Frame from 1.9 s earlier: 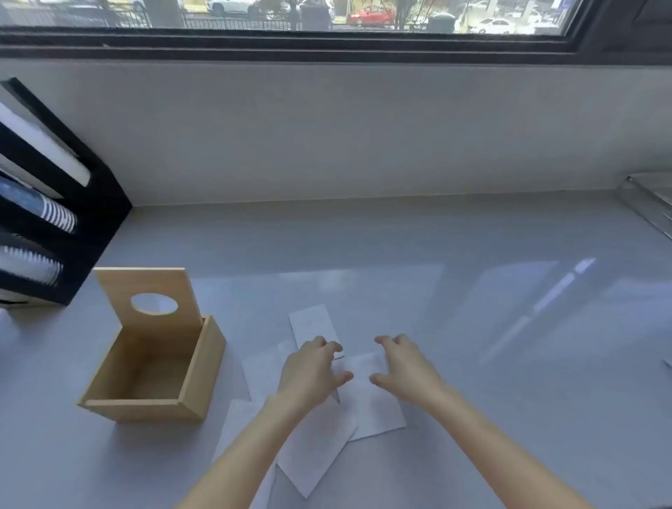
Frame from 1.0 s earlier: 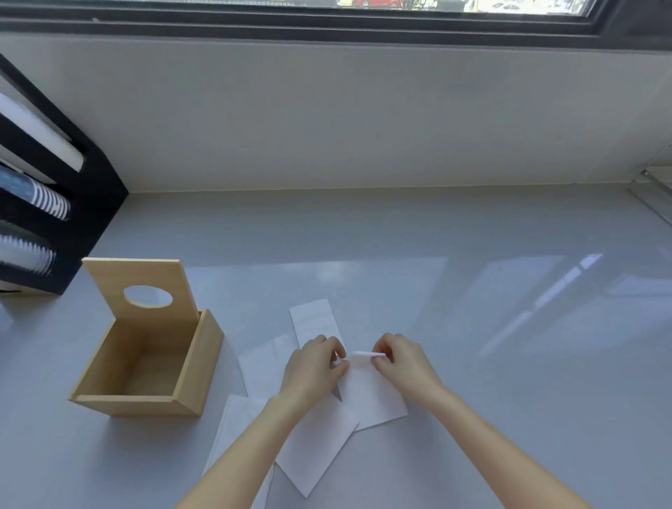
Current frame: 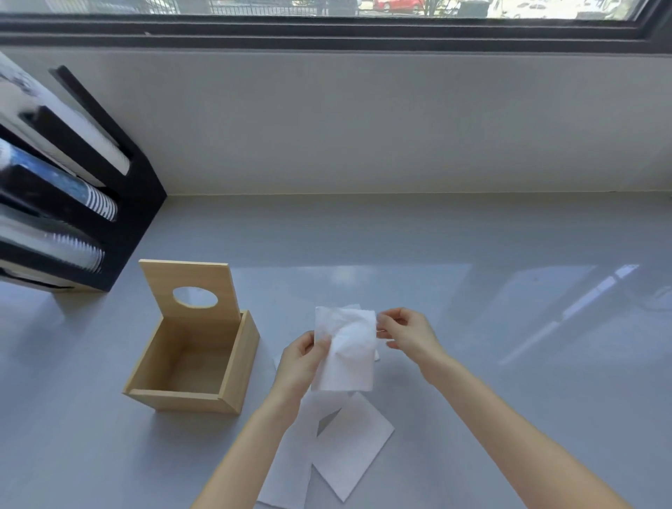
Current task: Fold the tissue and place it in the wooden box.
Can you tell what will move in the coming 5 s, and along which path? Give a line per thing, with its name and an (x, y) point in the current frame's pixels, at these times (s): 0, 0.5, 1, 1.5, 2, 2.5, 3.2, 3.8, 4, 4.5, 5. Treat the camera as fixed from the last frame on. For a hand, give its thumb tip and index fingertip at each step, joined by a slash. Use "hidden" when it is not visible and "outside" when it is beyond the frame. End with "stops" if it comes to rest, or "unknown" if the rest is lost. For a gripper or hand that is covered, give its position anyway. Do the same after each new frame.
white folded tissue: (345, 349) (319, 343) (322, 343) (333, 351) (333, 317) hidden hidden hidden hidden hidden hidden
white folded tissue: (351, 328) (357, 332) (367, 331) (361, 321) (349, 352) (329, 358) (318, 373) (319, 378) hidden hidden hidden
white folded tissue: (352, 445) (352, 445) (352, 445) (352, 445) (352, 445) (352, 445) (347, 449) (371, 402) (335, 388) (317, 391) (277, 388)
left hand: (326, 333)/(338, 338) (301, 333)/(313, 336) (305, 333)/(318, 333) (320, 334)/(339, 329) (332, 338)/(350, 333) (315, 345)/(328, 340) (302, 362)/(316, 352) (308, 367)/(328, 359) (317, 365)/(339, 365) (306, 379)/(320, 368) (264, 378)/(279, 366)
right hand: (379, 316)/(374, 318) (356, 336)/(372, 328) (380, 327)/(381, 323) (370, 325)/(377, 317) (356, 346)/(365, 339) (365, 399)/(376, 382) (373, 432)/(381, 431) (373, 381)/(376, 366) (344, 365)/(345, 349) (329, 367)/(330, 346) (337, 368)/(337, 362)

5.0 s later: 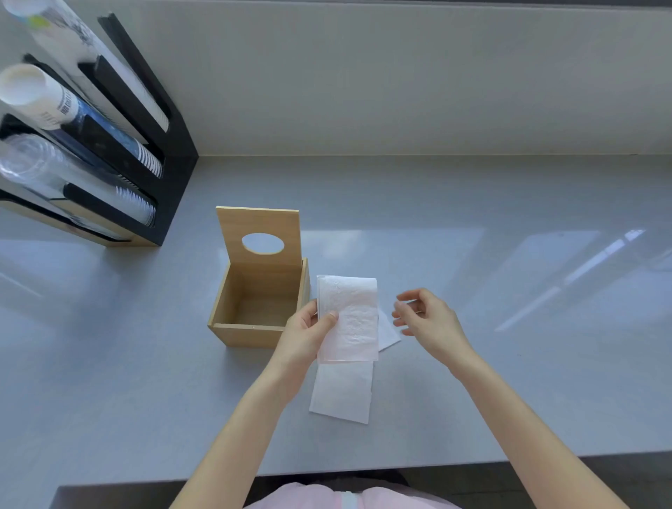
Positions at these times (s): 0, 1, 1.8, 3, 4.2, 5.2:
white folded tissue: (348, 319) (317, 323) (334, 313) hidden hidden hidden
white folded tissue: (343, 388) (361, 343) (391, 277) (346, 310) (333, 301) hidden
white folded tissue: (386, 332) (386, 332) (386, 332) (386, 332) (381, 272) (337, 308)
left hand: (337, 311)/(347, 301) (306, 313)/(319, 302) (323, 302)/(338, 292) (322, 297)/(341, 292) (312, 288)/(330, 282) (325, 293)/(342, 291)
right hand: (395, 305)/(392, 302) (371, 347)/(372, 350) (403, 268)/(398, 266) (364, 292)/(359, 294) (398, 276)/(399, 273) (354, 307)/(358, 298)

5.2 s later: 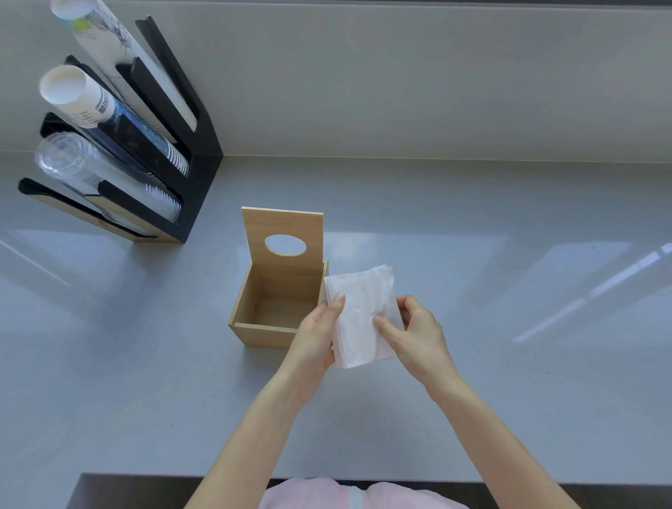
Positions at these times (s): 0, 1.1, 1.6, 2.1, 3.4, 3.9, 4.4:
white folded tissue: (363, 316) (333, 314) (292, 300) (277, 293) (282, 309) stops
left hand: (347, 298)/(363, 296) (316, 295)/(322, 291) (267, 280)/(272, 279) (250, 273)/(247, 271) (250, 278)/(254, 272) (251, 257)/(252, 249) (246, 264)/(252, 260)
right hand: (376, 313)/(380, 305) (354, 320)/(355, 315) (325, 294)/(328, 285) (316, 275)/(314, 270) (309, 280)/(306, 281) (320, 260)/(322, 253) (321, 256)/(319, 253)

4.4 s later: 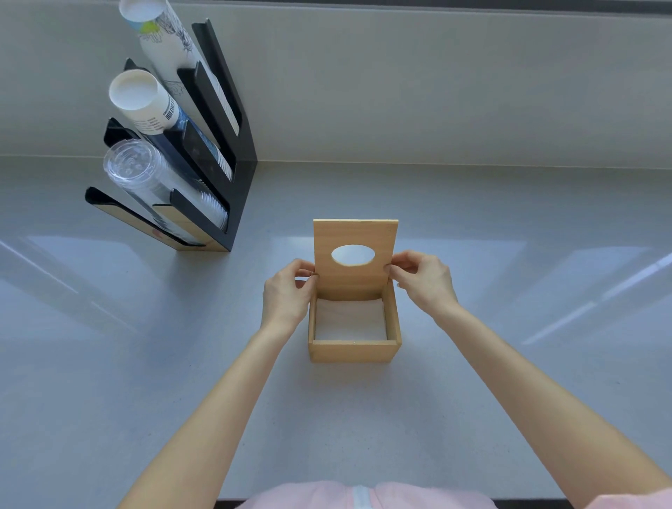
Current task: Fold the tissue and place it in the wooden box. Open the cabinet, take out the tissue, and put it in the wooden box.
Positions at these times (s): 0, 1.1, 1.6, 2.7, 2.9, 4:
left hand: (313, 274)/(316, 270) (328, 459)/(308, 409) outside outside outside/(362, 491) outside
right hand: (390, 266)/(385, 262) (416, 465)/(410, 407) outside outside/(417, 506) outside/(424, 505) outside

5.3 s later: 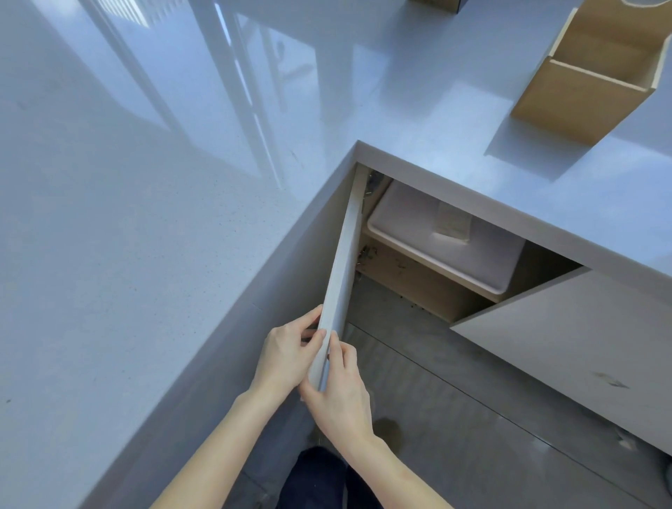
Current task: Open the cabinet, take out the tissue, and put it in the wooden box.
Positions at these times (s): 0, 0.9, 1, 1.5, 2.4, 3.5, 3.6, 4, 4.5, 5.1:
white cabinet door: (338, 281) (329, 232) stops
stack of white tissues: (453, 222) (453, 222) (453, 222) (453, 222) (453, 222) (454, 221) (454, 223) (430, 246) (418, 261) (460, 229)
left hand: (323, 325)/(325, 296) (411, 309)/(403, 267) (413, 305)/(406, 262) (418, 263)/(413, 226) (434, 240)/(426, 224) (444, 226)/(438, 223) (445, 226)/(437, 224) (432, 241)/(423, 244) (412, 252)/(404, 246) (452, 215)/(454, 219)
right hand: (298, 363)/(329, 321) (420, 332)/(432, 296) (426, 330)/(438, 294) (429, 290)/(445, 260) (452, 260)/(467, 248) (449, 230)/(461, 228) (449, 231)/(460, 229) (422, 257)/(431, 252) (415, 277)/(431, 265) (464, 266)/(450, 234)

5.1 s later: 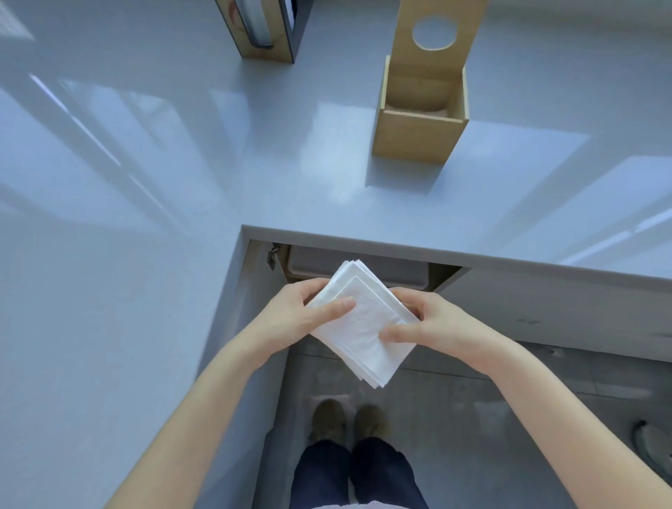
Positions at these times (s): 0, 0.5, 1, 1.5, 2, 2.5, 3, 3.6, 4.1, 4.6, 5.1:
stack of white tissues: (362, 323) (385, 223) (475, 85) (503, 19) (471, 7) (457, 25) (444, 50) (459, 42) (451, 49) outside outside
left hand: (353, 293)/(358, 288) (343, 214)/(356, 212) (400, 116)/(404, 124) (414, 74)/(404, 79) (399, 54)/(384, 59) (401, 66)/(390, 71) (391, 116)/(391, 103) (413, 94)/(401, 117) (417, 88)/(421, 103) outside outside
right hand: (381, 332)/(360, 304) (413, 244)/(397, 230) (468, 144)/(459, 135) (480, 86)/(474, 77) (463, 62)/(458, 69) (462, 75)/(467, 79) (452, 94)/(457, 86) (467, 85)/(453, 96) (453, 100)/(447, 118) (479, 1)/outside outside

